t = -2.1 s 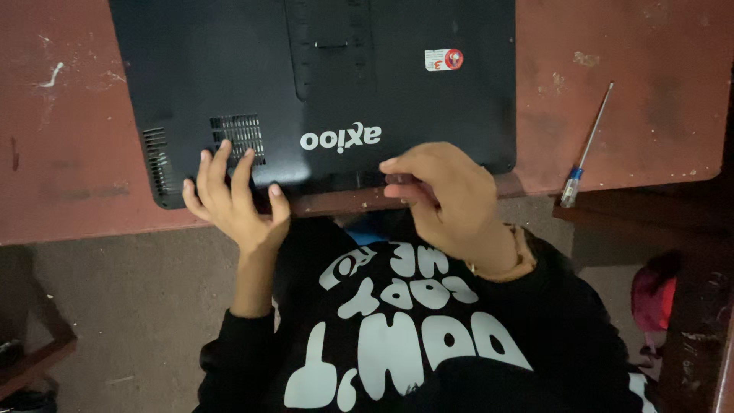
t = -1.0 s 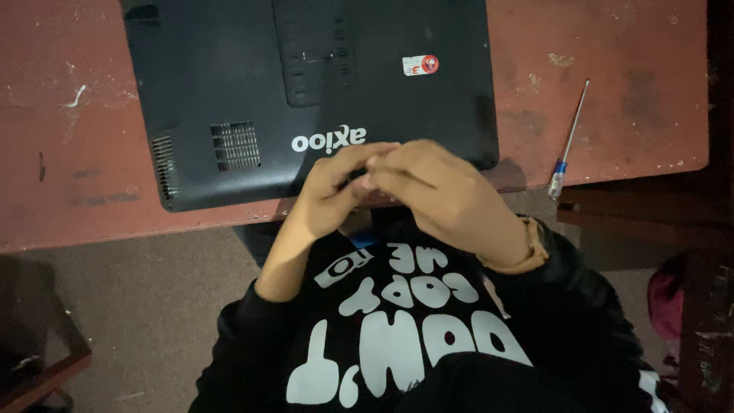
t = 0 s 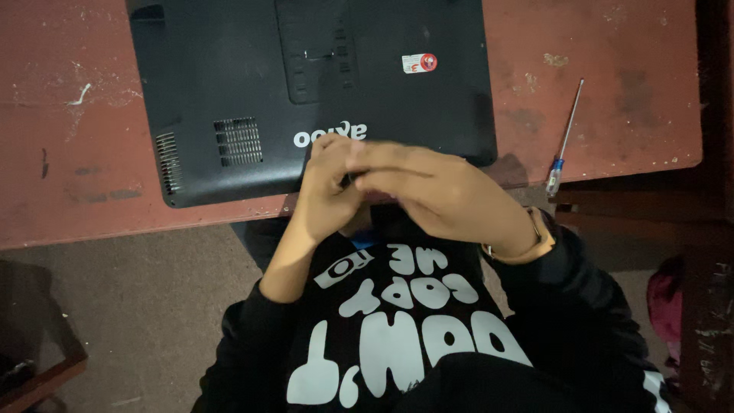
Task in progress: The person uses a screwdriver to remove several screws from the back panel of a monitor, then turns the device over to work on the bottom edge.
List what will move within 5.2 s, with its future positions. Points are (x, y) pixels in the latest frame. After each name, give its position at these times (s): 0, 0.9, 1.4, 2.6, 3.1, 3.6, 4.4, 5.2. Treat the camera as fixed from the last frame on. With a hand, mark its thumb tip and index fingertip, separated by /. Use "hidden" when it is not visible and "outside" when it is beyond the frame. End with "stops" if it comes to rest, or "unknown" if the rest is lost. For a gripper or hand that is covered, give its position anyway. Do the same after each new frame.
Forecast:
red-collared screwdriver: hidden hidden (387, 180) (378, 166) (384, 155) (382, 152) (354, 141) (255, 171)
left hand: (377, 170)/(378, 164) (380, 170)/(376, 162) (402, 180)/(390, 172) (389, 180)/(380, 153) (372, 170)/(375, 143) (365, 170)/(355, 164) (93, 137)/(86, 142) (69, 153)/(52, 139)
right hand: (369, 196)/(358, 180) (373, 183)/(356, 170) (372, 194)/(373, 159) (381, 160)/(367, 140) (400, 141)/(377, 130) (405, 130)/(381, 119) (377, 131)/(381, 110) (274, 166)/(273, 143)

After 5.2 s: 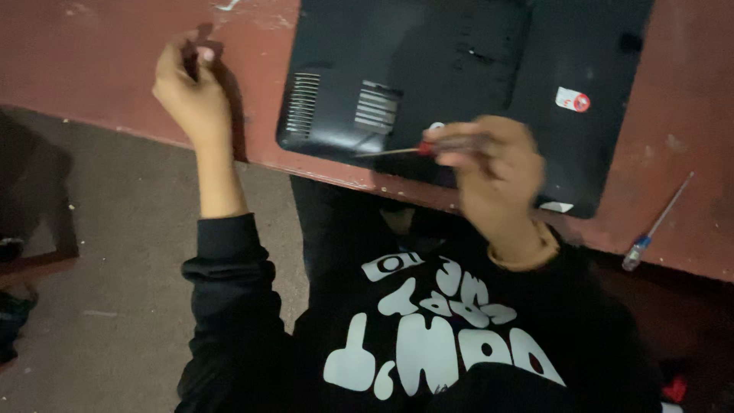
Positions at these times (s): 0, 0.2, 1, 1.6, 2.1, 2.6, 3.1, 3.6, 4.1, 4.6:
red-collared screwdriver: (429, 148) (318, 126) (274, 125) (236, 124) hidden hidden hidden hidden hidden hidden
left hand: (202, 56)/(197, 36) (219, 128)/(223, 110) (315, 158)/(278, 126) (319, 159)/(284, 126) (317, 160)/(286, 134) (308, 163)/(276, 130) (272, 139)/(266, 123) (273, 128)/(275, 124) (278, 130)/(281, 118) (278, 134)/(274, 150)
right hand: (450, 150)/(464, 129) (321, 128)/(317, 101) (267, 122)/(258, 110) (234, 117)/(207, 120) (244, 143)/(215, 128) (251, 116)/(234, 124) (246, 146)/(200, 128) (278, 115)/(240, 134) (270, 111)/(231, 116) (273, 129)/(221, 131)

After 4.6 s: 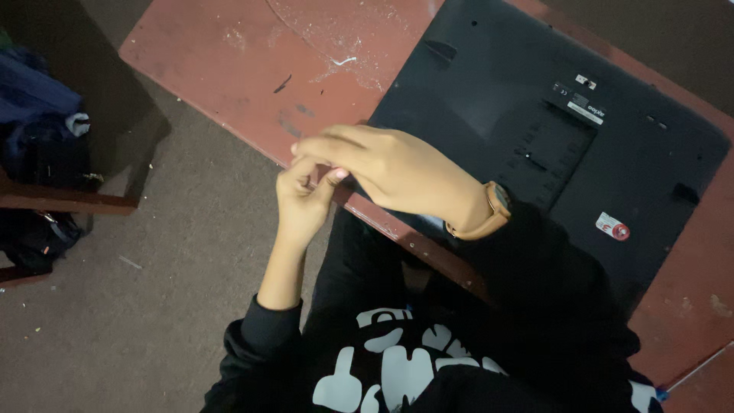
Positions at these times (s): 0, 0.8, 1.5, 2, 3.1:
left hand: (340, 167)/(331, 179) (345, 166)/(343, 165) (351, 168)/(335, 163) (356, 171)/(337, 157) (330, 167)/(327, 167)
right hand: (339, 165)/(302, 155) (340, 166)/(326, 164) (327, 171)/(321, 147) (338, 172)/(325, 153) (397, 116)/(361, 110)

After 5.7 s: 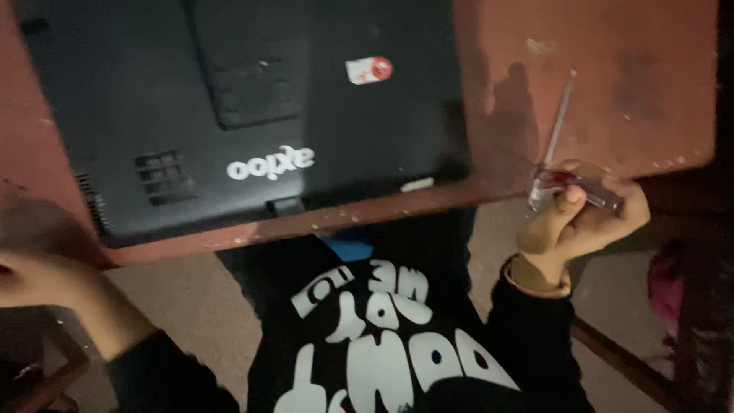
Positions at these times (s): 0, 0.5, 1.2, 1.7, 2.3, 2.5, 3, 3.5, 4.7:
black Axioo monitor: (258, 92) (241, 90) (254, 84) (301, 109) (286, 129) (283, 123) (286, 126) stops
red-collared screwdriver: (562, 181) (498, 116) (485, 89) (492, 137) (36, 195) (18, 190) (17, 188) outside outside
right hand: (578, 189)/(606, 184) (508, 121)/(523, 128) (502, 117)/(505, 97) (496, 153)/(503, 149) (33, 196)/(42, 180) (1, 199)/(26, 185) outside/(23, 185) outside outside

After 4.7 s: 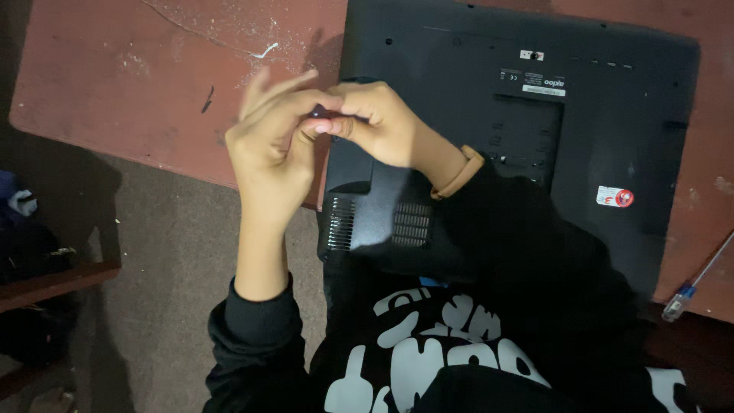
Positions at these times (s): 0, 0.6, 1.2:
left hand: (323, 109)/(331, 106) (325, 116)/(334, 93) (325, 124)/(327, 102)
right hand: (322, 125)/(308, 122) (330, 122)/(336, 126) (321, 121)/(305, 115)

